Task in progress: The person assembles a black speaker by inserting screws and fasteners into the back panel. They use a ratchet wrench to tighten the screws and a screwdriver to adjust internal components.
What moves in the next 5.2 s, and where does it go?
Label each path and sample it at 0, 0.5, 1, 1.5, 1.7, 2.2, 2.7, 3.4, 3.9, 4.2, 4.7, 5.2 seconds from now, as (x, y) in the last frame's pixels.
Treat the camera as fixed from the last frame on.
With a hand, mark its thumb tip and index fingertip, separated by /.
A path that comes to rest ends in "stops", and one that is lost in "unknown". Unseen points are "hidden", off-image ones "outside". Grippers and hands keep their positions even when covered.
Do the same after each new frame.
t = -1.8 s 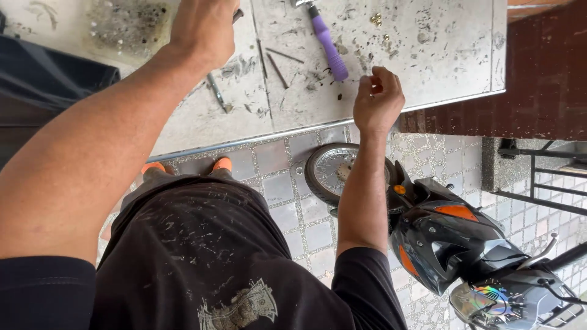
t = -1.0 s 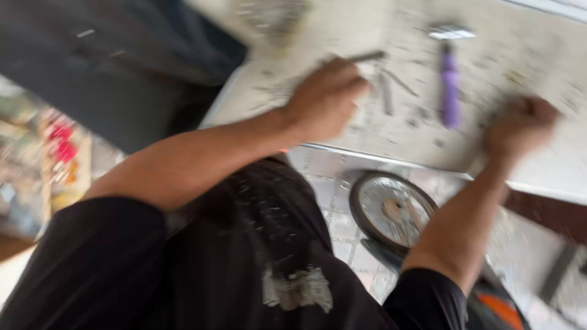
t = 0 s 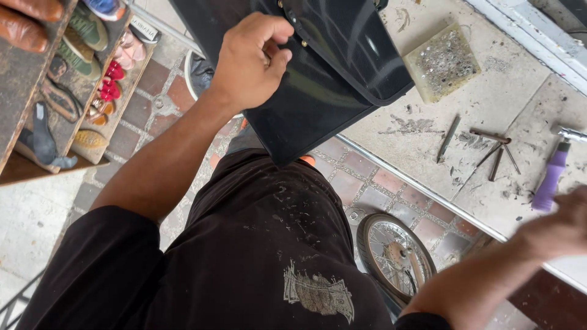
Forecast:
black plastic document case: (303, 69) (265, 45) (259, 18) (272, 11) (273, 8) (250, 1) (253, 17) (250, 16) (246, 11) (248, 12) (245, 10) (246, 15)
small brass snap fastener: hidden (317, 77) (323, 40) (351, 3) outside hidden hidden (303, 15) hidden hidden hidden hidden
left hand: (285, 53)/(291, 41) (287, 35)/(297, 17) outside/(312, 2) outside outside (304, 17)/(305, 9) (307, 27)/(299, 16) (308, 25)/(300, 14) (304, 19)/(297, 12) (307, 14)/(302, 12) (306, 5)/(311, 1) (313, 1)/outside

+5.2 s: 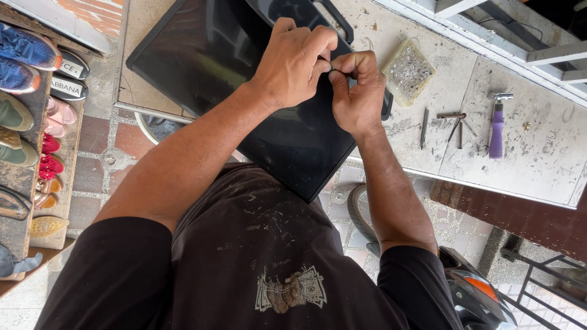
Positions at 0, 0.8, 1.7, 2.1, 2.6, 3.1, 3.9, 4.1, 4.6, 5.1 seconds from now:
left hand: (318, 61)/(328, 49) (315, 60)/(325, 56) (320, 62)/(321, 64) (313, 61)/(320, 56) (309, 62)/(318, 57) (311, 65)/(320, 54) (304, 64)/(316, 50) (304, 66)/(317, 51) (309, 61)/(324, 47) (309, 58)/(325, 40)
right hand: (336, 71)/(346, 73) (343, 70)/(352, 72) (332, 74)/(344, 72) (334, 75)/(338, 76) (332, 73)/(360, 57) (335, 76)/(352, 67) (332, 77)/(344, 66) (329, 78)/(344, 65) (336, 77)/(348, 73) (328, 76)/(343, 66)

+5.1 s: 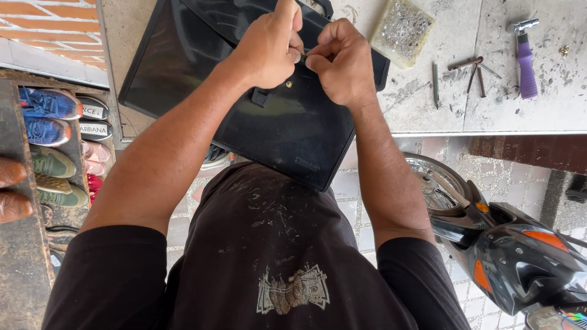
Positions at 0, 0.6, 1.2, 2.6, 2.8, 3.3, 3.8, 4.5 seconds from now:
black plastic document case: (255, 90) (252, 83) (253, 82) (305, 73) (289, 71) (268, 65) (251, 66) (247, 63)
grey steel setting rod: (436, 85) (436, 85) (436, 85) (441, 76) (432, 83) (339, 23) (329, 6) (329, 4)
small brass snap fastener: (305, 53) (318, 35) hidden hidden hidden hidden hidden hidden
left hand: (286, 48)/(296, 26) (307, 33)/(313, 1) (302, 24)/(311, 0) (301, 22)/(304, 6) (310, 12)/(314, 15) (318, 4)/outside (312, 9)/outside (315, 3)/outside
right hand: (311, 61)/(322, 47) (325, 42)/(348, 18) (330, 37)/(338, 26) (441, 89)/(436, 78) (429, 99)/(428, 86) (338, 32)/(345, 24) (337, 21)/(342, 11) (340, 11)/(339, 16)

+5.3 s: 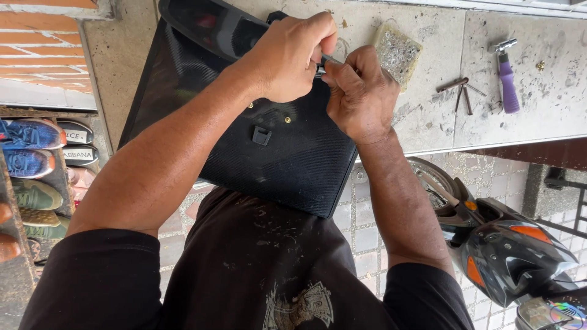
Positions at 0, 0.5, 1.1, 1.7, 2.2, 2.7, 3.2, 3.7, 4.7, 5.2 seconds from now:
grey steel setting rod: (332, 61) (388, 100) (352, 86) (349, 87) (344, 85) (346, 84) (336, 91) (342, 86) (338, 89) (337, 92)
left hand: (304, 65)/(324, 52) (311, 62)/(319, 40) (310, 55)/(318, 31) (305, 53)/(318, 34) (300, 59)/(311, 41) (306, 66)/(311, 39) (293, 65)/(308, 48) (307, 67)/(306, 38) (290, 59)/(300, 50) (288, 62)/(301, 50)
right hand: (331, 67)/(331, 66) (376, 102)/(370, 101) (347, 86)/(354, 86) (341, 83)/(350, 86) (336, 80)/(344, 85) (340, 79)/(350, 84) (330, 83)/(339, 89) (336, 83)/(347, 86) (336, 87)/(344, 91) (331, 88)/(343, 93)

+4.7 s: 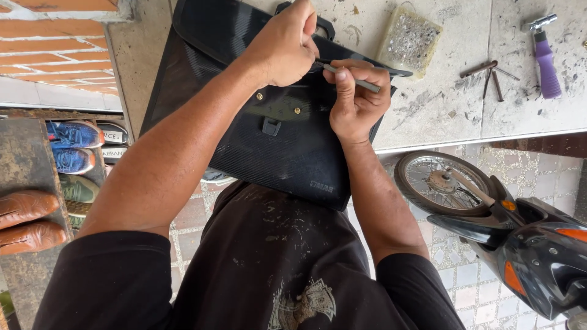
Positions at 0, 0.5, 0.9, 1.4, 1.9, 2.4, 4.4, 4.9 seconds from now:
black plastic document case: (266, 105) (268, 106) (267, 105) (265, 108) (266, 106) (279, 102) hidden hidden
grey steel setting rod: (351, 78) (350, 82) (351, 79) (347, 85) (348, 84) (451, 102) (424, 90) (424, 90)
left hand: (298, 49)/(307, 38) (296, 51)/(308, 38) (296, 49)/(306, 37) (293, 54)/(305, 40) (296, 51)/(304, 43) (295, 66)/(304, 54) unknown
right hand: (343, 72)/(352, 76) (338, 73)/(351, 78) (341, 72)/(350, 76) (336, 75)/(348, 80) (339, 76)/(350, 81) (434, 103)/(443, 87) outside (580, 44)/(578, 40)

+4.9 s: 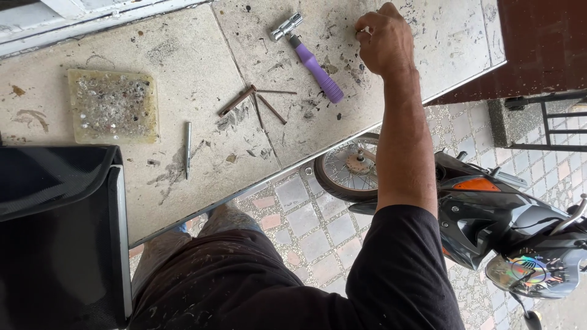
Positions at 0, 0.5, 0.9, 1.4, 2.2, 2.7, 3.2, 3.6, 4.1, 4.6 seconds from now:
small brass snap fastener: (366, 30) (234, 143) outside outside outside outside outside outside outside outside
right hand: (362, 32)/(358, 29) (241, 137)/(251, 137) (45, 266)/(50, 273) outside outside outside outside outside outside outside

